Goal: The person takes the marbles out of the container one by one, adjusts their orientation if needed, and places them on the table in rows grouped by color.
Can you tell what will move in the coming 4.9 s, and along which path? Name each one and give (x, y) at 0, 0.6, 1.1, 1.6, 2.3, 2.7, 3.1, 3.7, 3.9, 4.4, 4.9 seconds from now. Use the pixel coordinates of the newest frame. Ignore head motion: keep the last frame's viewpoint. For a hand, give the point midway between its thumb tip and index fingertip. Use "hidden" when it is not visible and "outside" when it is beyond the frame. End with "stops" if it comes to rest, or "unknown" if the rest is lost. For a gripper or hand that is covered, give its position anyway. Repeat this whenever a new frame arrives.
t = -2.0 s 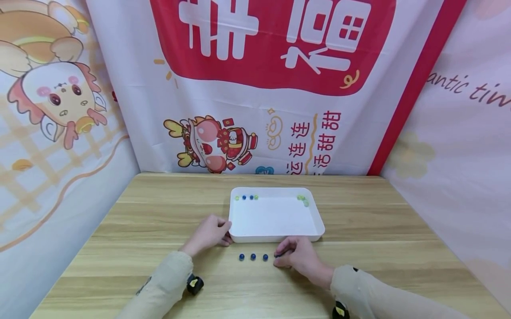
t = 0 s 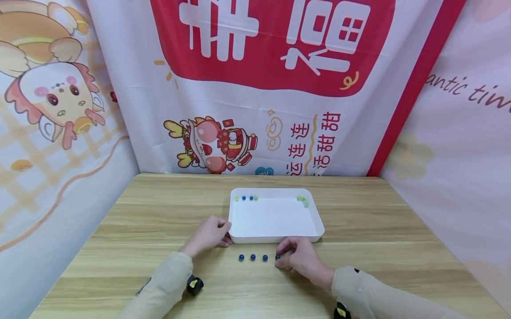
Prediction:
right hand: (272, 257) (278, 257) (292, 253) (290, 233) (279, 195) (270, 189) (261, 183) (251, 188) (252, 190) (251, 196) (248, 197)

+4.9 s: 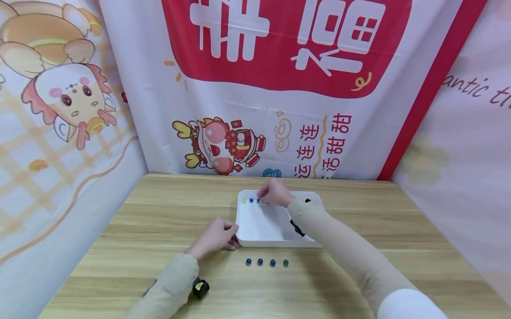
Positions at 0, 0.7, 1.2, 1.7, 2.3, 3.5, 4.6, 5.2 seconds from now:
blue glass marble: (258, 200) (258, 200) (258, 201) (257, 202) (257, 202) (263, 200) (279, 191) (292, 196)
right hand: (255, 199) (254, 200) (253, 202) (253, 202) (252, 204) (257, 198) (274, 189) (287, 196)

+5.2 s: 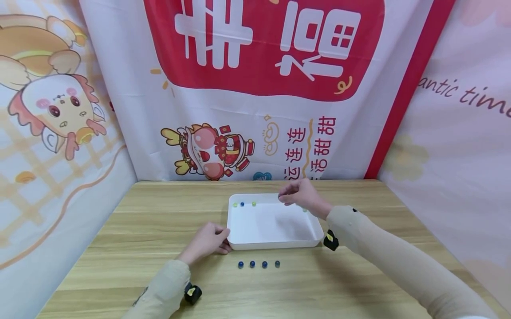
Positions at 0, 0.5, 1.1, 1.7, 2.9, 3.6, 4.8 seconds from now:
blue glass marble: (279, 197) (280, 205) (295, 213) (298, 247) (287, 263) stops
right hand: (276, 197) (277, 203) (291, 213) (295, 244) (284, 261) stops

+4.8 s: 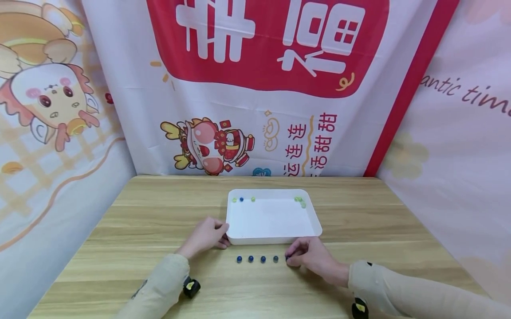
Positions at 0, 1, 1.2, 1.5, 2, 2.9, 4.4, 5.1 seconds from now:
right hand: (283, 256) (284, 259) (284, 259) (286, 259) (294, 256) (284, 228) (244, 188) (240, 194)

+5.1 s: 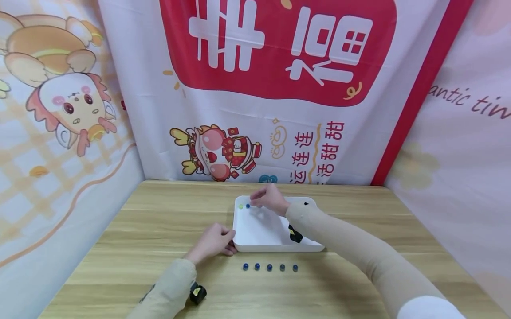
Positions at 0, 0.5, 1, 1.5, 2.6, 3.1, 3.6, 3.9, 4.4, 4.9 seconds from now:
blue glass marble: (248, 206) (248, 206) (247, 206) (244, 208) (258, 206) (281, 207) (298, 214) (301, 219) (303, 228) (304, 240)
right hand: (247, 200) (247, 202) (244, 205) (242, 208) (253, 204) (276, 206) (293, 214) (296, 220) (299, 228) (299, 239)

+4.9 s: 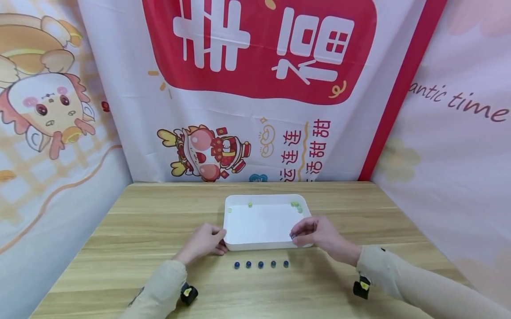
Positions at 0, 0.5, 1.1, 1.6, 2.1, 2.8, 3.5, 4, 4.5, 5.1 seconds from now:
blue glass marble: (292, 237) (299, 241) (302, 249) (303, 251) (302, 260) stops
right hand: (289, 235) (295, 240) (299, 249) (299, 250) (298, 259) (296, 261) stops

